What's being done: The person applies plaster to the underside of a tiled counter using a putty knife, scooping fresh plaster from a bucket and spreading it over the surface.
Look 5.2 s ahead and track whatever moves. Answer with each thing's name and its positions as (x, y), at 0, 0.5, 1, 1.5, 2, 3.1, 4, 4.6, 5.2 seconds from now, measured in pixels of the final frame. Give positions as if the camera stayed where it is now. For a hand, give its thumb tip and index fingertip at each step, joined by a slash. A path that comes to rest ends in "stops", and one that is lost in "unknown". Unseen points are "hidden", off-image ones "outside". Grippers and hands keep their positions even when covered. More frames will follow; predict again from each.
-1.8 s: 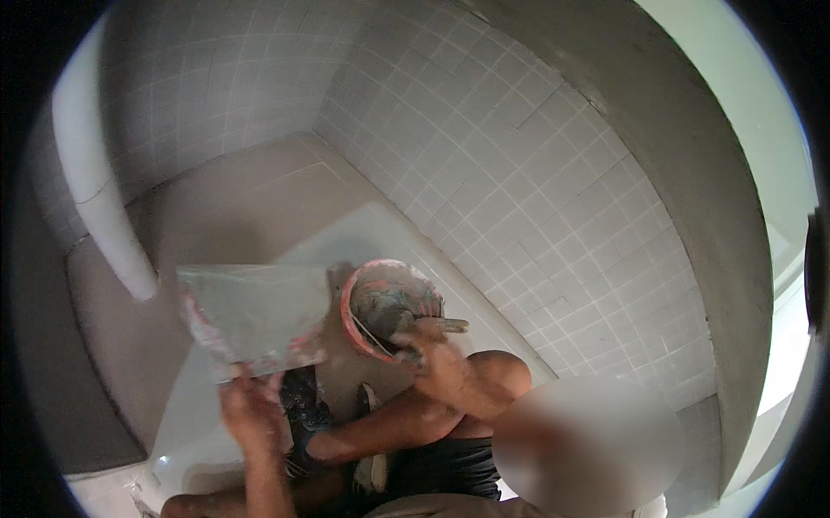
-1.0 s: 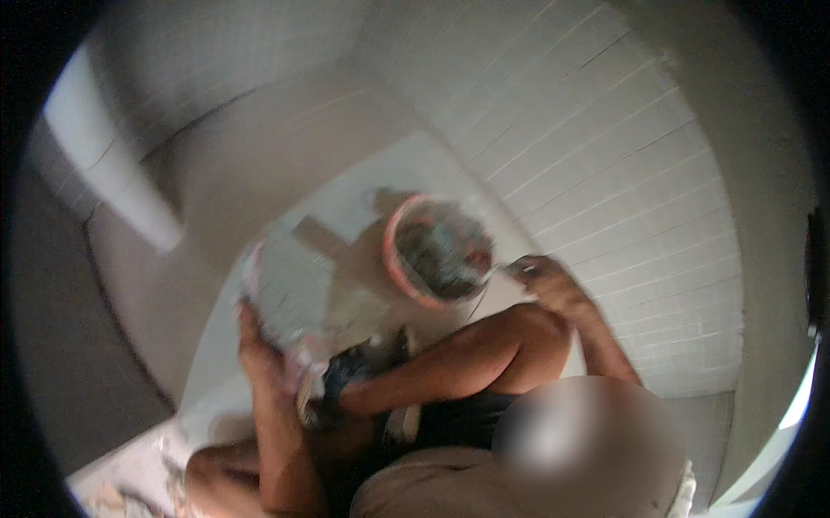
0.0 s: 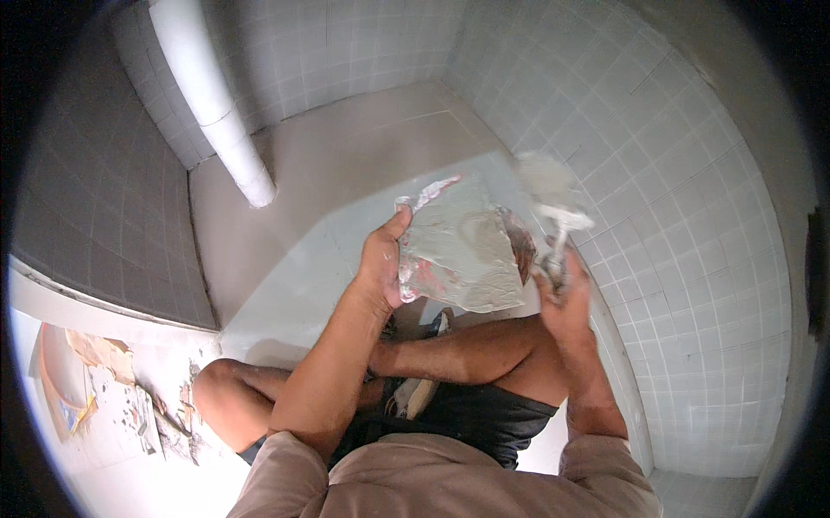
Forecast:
plaster-covered hawk board: (456, 246) (417, 216) (387, 236) (397, 264) (391, 260) (394, 257) (409, 286) (401, 283) (397, 282)
metal trowel: (552, 201) (558, 248) (525, 272) (699, 133) (732, 66) (536, 221) (732, 191) (785, 161) (799, 220)
left hand: (404, 205)/(435, 210) (358, 197)/(394, 194) (320, 225)/(357, 208) (322, 252)/(354, 239) (324, 250)/(353, 237) (332, 247)/(362, 239) (340, 275)/(370, 260) (334, 269)/(363, 254) (330, 263)/(359, 249)
right hand: (540, 275)/(550, 253) (562, 298)/(566, 273) (563, 318)/(559, 295) (653, 209)/(670, 178) (712, 151)/(726, 130) (573, 306)/(564, 281) (698, 258)/(713, 248) (748, 232)/(761, 223) (748, 260)/(763, 248)

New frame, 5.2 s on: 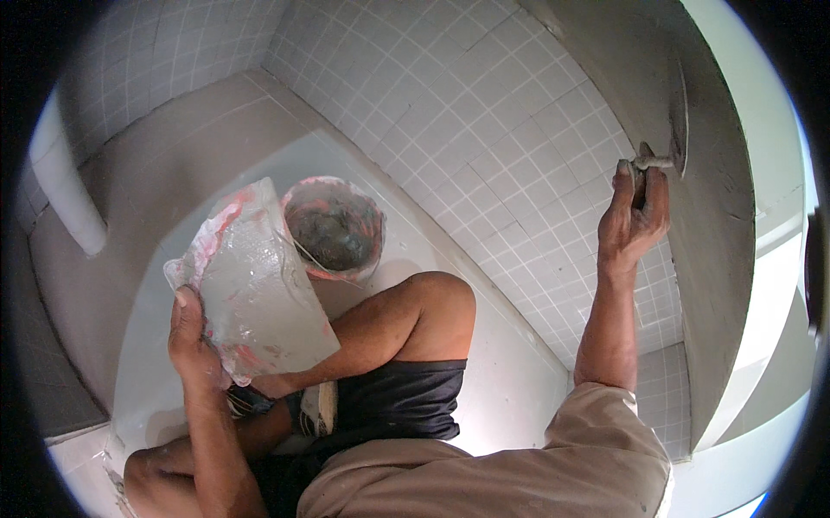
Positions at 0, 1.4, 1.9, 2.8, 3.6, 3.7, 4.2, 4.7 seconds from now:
plaster-covered hawk board: (253, 287) (258, 304) (243, 305) (246, 297) stops
metal trowel: (672, 126) (402, 180) outside (636, 12) outside outside (655, 32) (650, 43)
left hand: (178, 288)/(203, 264) (191, 333)/(218, 293) (180, 330)/(206, 290) (182, 318)/(213, 284) (179, 321)/(208, 282) (178, 318)/(204, 283) (177, 318)/(200, 284) unknown
right hand: (621, 167)/(634, 154) (435, 259)/(437, 229) (489, 42)/(508, 29) (554, 75)/(561, 54) (498, 40)/(517, 28) (501, 27)/(519, 17) (586, 85)/(600, 70) (594, 98)/(608, 82)

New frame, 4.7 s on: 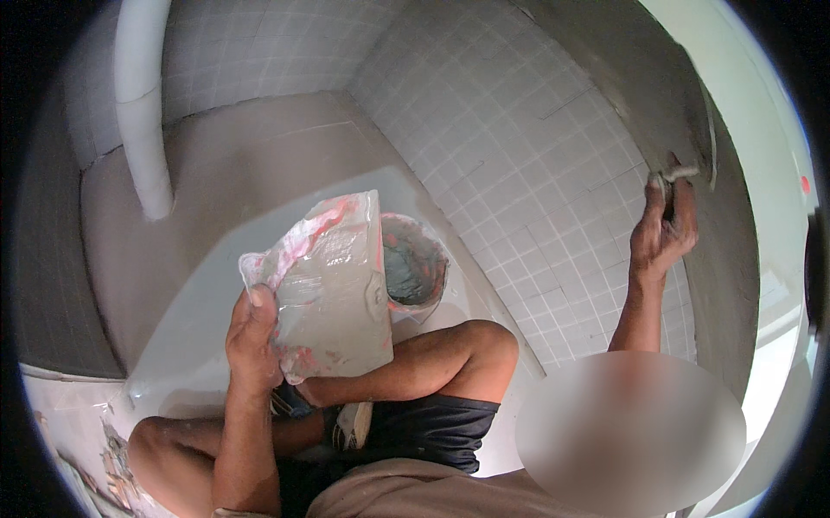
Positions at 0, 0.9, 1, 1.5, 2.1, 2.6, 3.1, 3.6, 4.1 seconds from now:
plaster-covered hawk board: (322, 289) (320, 291) (320, 290) (315, 296) (318, 289) (325, 276) (216, 272) (205, 262) (208, 260)
metal trowel: (698, 129) (619, 78) (609, 76) (654, 160) (421, 330) (501, 183) (522, 74) outside outside
right hand: (649, 176)/(662, 162) (615, 125)/(628, 117) (611, 124)/(623, 118) (614, 223)/(625, 201) (483, 344)/(476, 326) (503, 247)/(515, 227) (490, 154)/(508, 139) (462, 19)/(479, 13) outside

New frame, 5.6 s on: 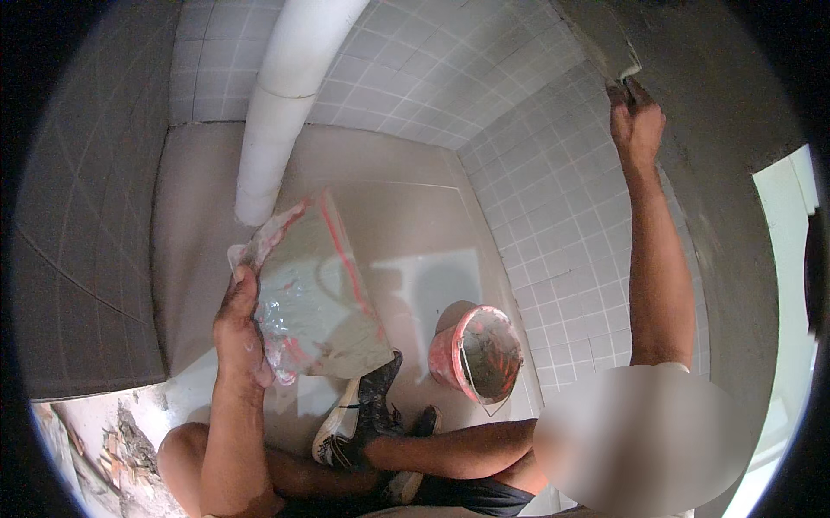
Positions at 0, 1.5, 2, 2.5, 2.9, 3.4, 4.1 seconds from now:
metal trowel: (613, 41) (675, 84) (644, 107) (631, 52) (620, 65) (685, 78) (678, 80)
right hand: (612, 90)/(624, 84) (665, 136)/(678, 131) (633, 173)/(642, 163) (634, 97)/(643, 90) (624, 101)/(632, 99) (662, 130)/(677, 125) (672, 139)/(684, 131)

